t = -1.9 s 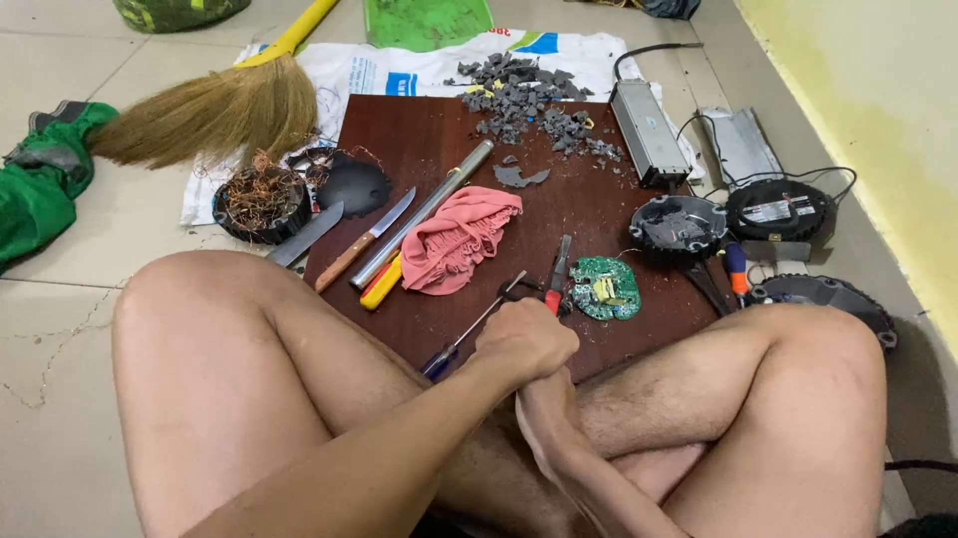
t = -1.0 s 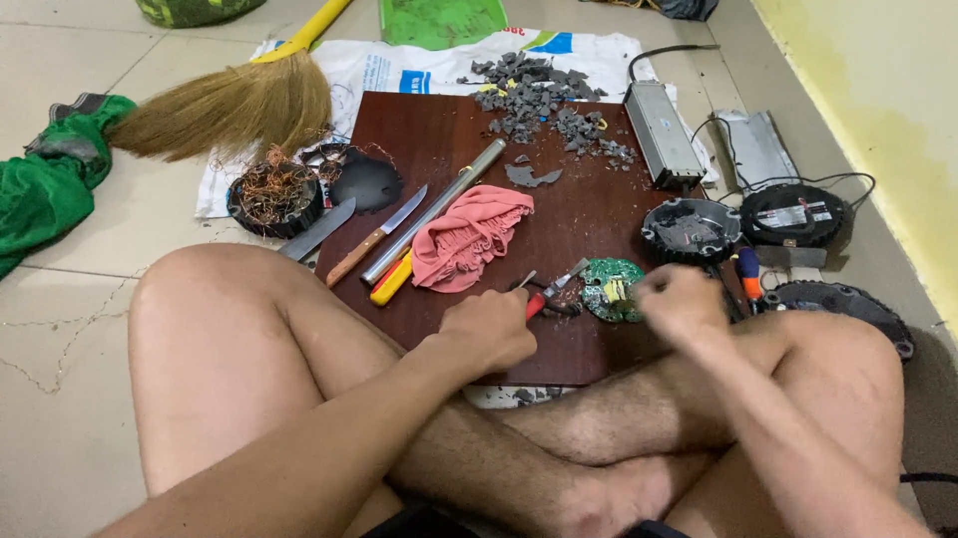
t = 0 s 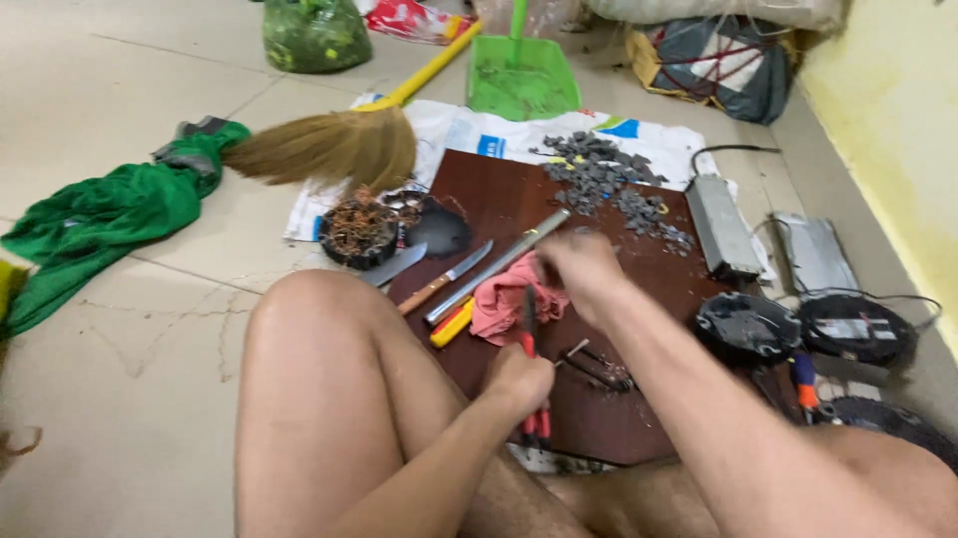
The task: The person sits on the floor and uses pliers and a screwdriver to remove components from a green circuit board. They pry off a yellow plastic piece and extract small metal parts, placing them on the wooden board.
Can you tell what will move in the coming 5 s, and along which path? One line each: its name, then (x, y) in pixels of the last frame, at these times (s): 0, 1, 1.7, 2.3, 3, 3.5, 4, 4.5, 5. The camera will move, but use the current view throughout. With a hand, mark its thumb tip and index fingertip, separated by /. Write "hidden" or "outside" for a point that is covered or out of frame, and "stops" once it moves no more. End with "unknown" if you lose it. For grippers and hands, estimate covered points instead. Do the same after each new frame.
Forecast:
red and black pliers: (528, 347) (584, 373) (584, 357) (591, 369) stops
left hand: (540, 374)/(540, 379) (565, 404)/(573, 353) (569, 379)/(567, 329) (564, 394)/(574, 353) (563, 392)/(570, 368) (569, 379)/(572, 352) (575, 376)/(574, 345) (571, 376)/(570, 345) (568, 376)/(573, 355)
right hand: (539, 257)/(537, 258) (665, 374)/(651, 377) (665, 373)/(661, 376) (659, 382)/(653, 387) (655, 384)/(649, 388) (661, 386)/(650, 388) (666, 379)/(659, 389) (666, 379)/(658, 381) (674, 374)/(672, 389)

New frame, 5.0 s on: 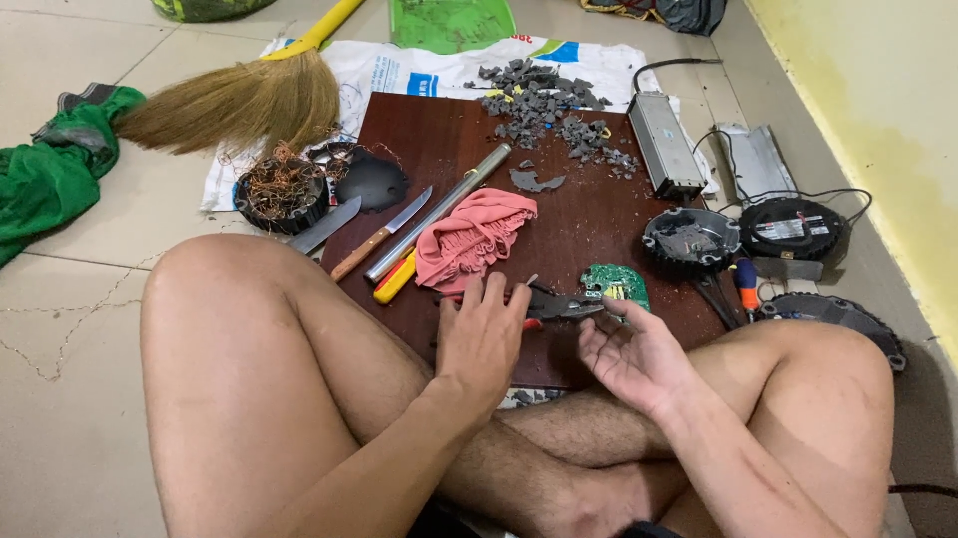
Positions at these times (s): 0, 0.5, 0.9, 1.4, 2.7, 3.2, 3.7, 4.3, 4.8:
red and black pliers: (531, 306) (529, 306) (527, 304) (526, 303) (535, 313) (562, 290) (572, 294) (524, 295) (478, 240)
left hand: (510, 318)/(513, 297) (509, 316)/(515, 290) (511, 319)/(509, 296) (511, 323)/(507, 301) (511, 338)/(511, 316) (563, 317)/(537, 305) (567, 327)/(549, 315) (529, 324)/(533, 329) (468, 268)/(460, 250)
right hand: (614, 301)/(613, 316) (608, 309)/(607, 313) (602, 315)/(599, 313) (592, 314)/(585, 317) (581, 319)/(576, 312) (517, 326)/(511, 348) (510, 366)/(514, 332) (597, 296)/(577, 295) (633, 282)/(638, 276)

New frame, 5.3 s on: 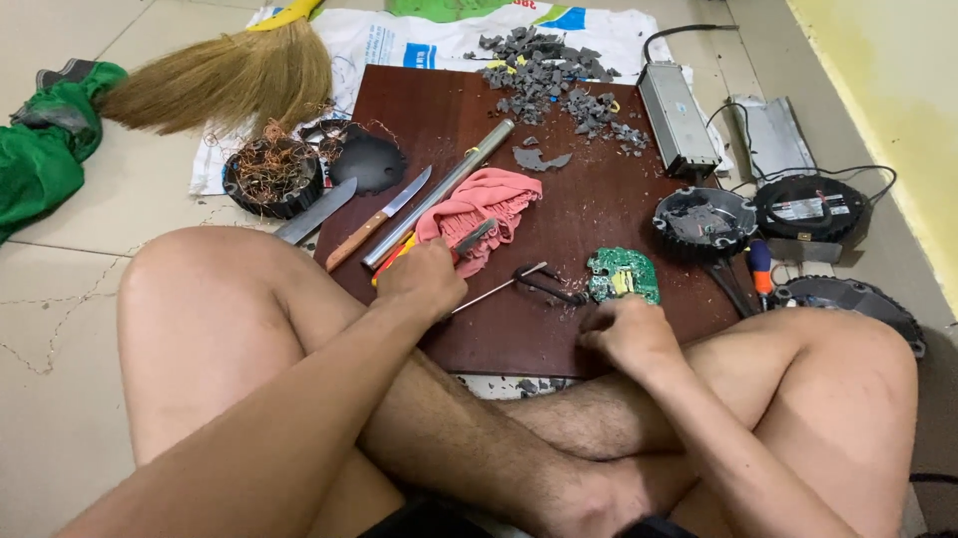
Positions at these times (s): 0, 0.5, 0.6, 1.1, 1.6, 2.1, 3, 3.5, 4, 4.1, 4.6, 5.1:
red and black pliers: (455, 251) (463, 276) (466, 279) (449, 301) (449, 301) (449, 301) (464, 285) (470, 278) (465, 280) (464, 281) (468, 280) (526, 297)
green circuit board: (621, 278) (621, 278) (621, 278) (621, 278) (621, 278) (621, 278) (613, 284) (599, 304) stops
left hand: (460, 271)/(438, 267) (456, 300)/(439, 281) (459, 294)/(444, 266) (539, 335)/(545, 330) (534, 331)/(537, 329) (377, 195)/(375, 209) (487, 318)/(496, 292) (441, 316)/(438, 280) (466, 314)/(433, 293) (453, 324)/(432, 298) (448, 308)/(438, 308) (497, 302)/(500, 292)
right hand: (585, 341)/(587, 331) (569, 334)/(574, 323) (564, 334)/(570, 331) (543, 327)/(549, 341) (552, 310)/(552, 330) (572, 301)/(570, 317) (614, 305)/(622, 279) (641, 290)/(639, 268) (598, 307)/(606, 299) (602, 307)/(609, 294) (600, 312)/(618, 289) (613, 322)/(599, 291)

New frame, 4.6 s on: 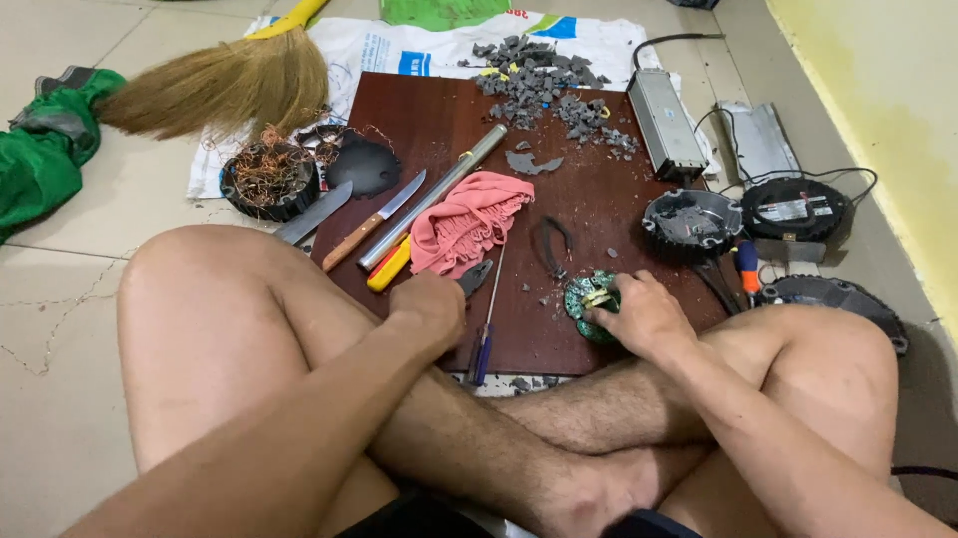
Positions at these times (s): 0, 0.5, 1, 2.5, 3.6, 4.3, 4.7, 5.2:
red and black pliers: (465, 285) (523, 302) (531, 309) (480, 273) (439, 288) stops
blue-handled screwdriver: (488, 314) (488, 314) (488, 314) (488, 314) (488, 314) (498, 300) (517, 322) (533, 363)
left hand: (446, 313)/(437, 314) (495, 307)/(498, 298) (532, 320)/(516, 309) (493, 290)/(487, 287) (402, 212)/(408, 229) (479, 335)/(472, 326) (523, 348)/(504, 348) (531, 389)/(530, 393)
right hand: (596, 316)/(613, 294) (609, 326)/(595, 296) (592, 329)/(593, 301) (605, 291)/(606, 292) (608, 319)/(601, 285) (595, 325)/(601, 302) stops

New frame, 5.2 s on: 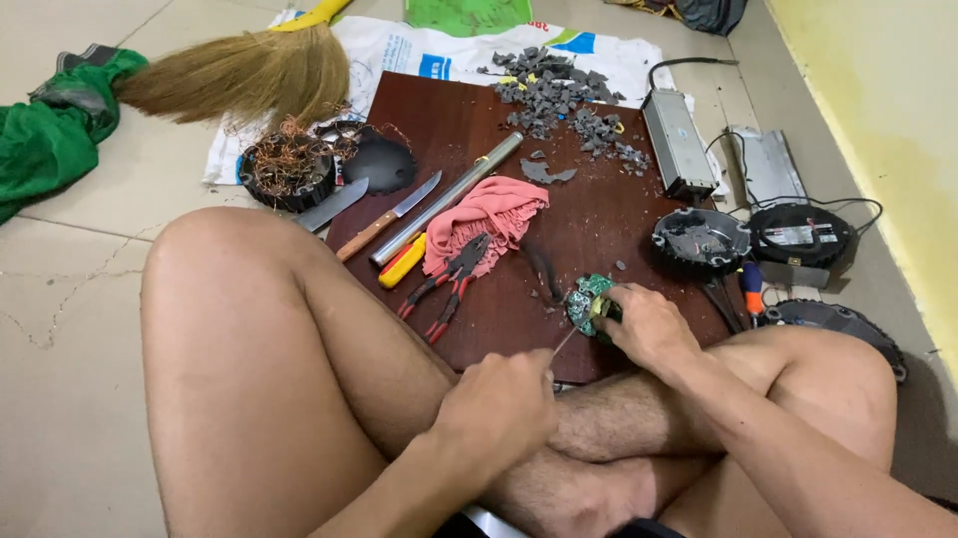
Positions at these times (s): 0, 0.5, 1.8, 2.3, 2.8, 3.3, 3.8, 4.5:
blue-handled screwdriver: (554, 353) (564, 341) hidden hidden (578, 342) (575, 330) (578, 330) hidden
left hand: (542, 382)/(539, 387) (551, 362)/(550, 370) (565, 350)/(556, 331) (641, 354)/(629, 358) (570, 366)/(552, 366) (560, 354)/(544, 356) (556, 357)/(545, 358) (580, 357)/(564, 363)

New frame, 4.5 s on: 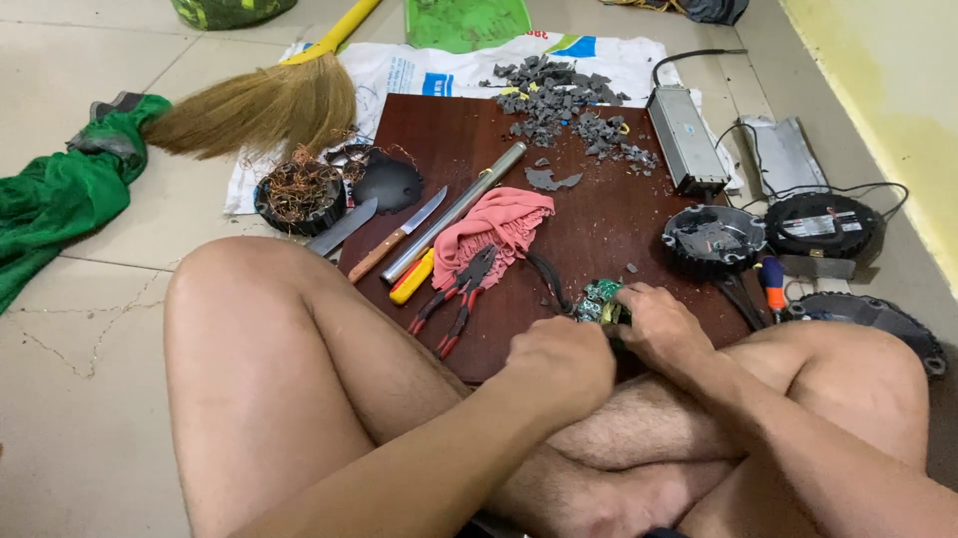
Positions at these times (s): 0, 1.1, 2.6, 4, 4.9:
green circuit board: (602, 308) (599, 310) (595, 313) (575, 318) (565, 319)
blue-handled screwdriver: hidden (554, 350) (547, 333) (540, 295) (540, 295)
small black wire cutters: (549, 281) (549, 281) (549, 281) (619, 279) (619, 304)
left hand: (586, 363)/(573, 369) (557, 373)/(567, 365) (530, 359)/(542, 345) (577, 321)/(532, 305) (580, 327)/(556, 324)
right hand: (611, 331)/(615, 308) (607, 330)/(614, 309) (614, 322)/(604, 296) (599, 310)/(605, 311) (591, 325)/(600, 320)

